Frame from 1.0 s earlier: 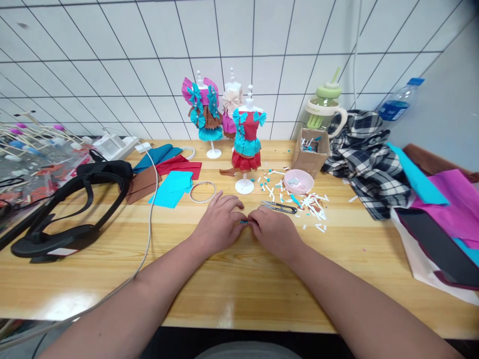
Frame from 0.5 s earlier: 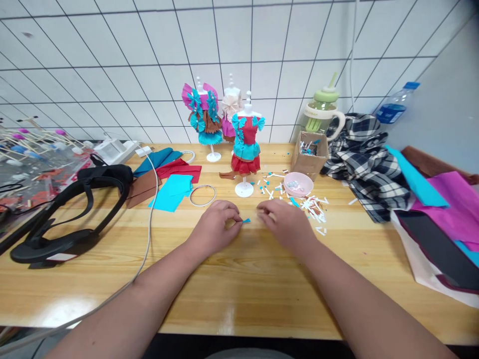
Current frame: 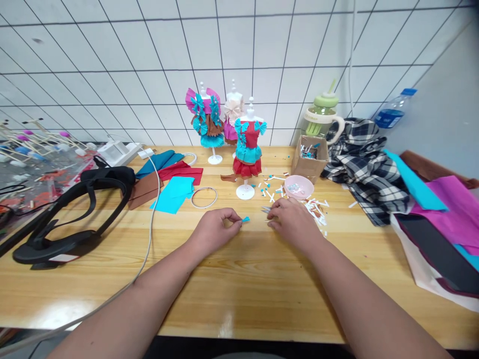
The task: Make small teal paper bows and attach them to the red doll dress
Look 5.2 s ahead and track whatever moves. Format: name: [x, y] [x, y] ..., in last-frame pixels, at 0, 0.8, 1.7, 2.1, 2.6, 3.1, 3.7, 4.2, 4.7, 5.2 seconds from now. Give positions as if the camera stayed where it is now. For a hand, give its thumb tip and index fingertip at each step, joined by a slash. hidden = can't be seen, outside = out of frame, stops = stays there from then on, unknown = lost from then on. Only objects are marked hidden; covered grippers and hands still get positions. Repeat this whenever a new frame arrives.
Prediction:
small folded teal paper bow: [245, 220] [247, 213] [252, 214] [248, 212] [246, 210] [248, 213] [256, 241] [252, 228] stops
left hand: [241, 223]/[241, 226] [245, 216]/[243, 221] [246, 220]/[247, 221] [243, 213]/[244, 216] [240, 210]/[241, 217] [241, 213]/[241, 219] [246, 239]/[251, 239] [246, 231]/[248, 229] [247, 231]/[248, 229] [243, 228]/[248, 225]
right hand: [271, 221]/[269, 220] [249, 216]/[249, 221] [248, 218]/[252, 223] [249, 219]/[250, 218] [250, 216]/[244, 221] [243, 225]/[242, 227] [254, 232]/[250, 236] [257, 215]/[257, 220] [250, 226]/[252, 230] [250, 226]/[251, 226]

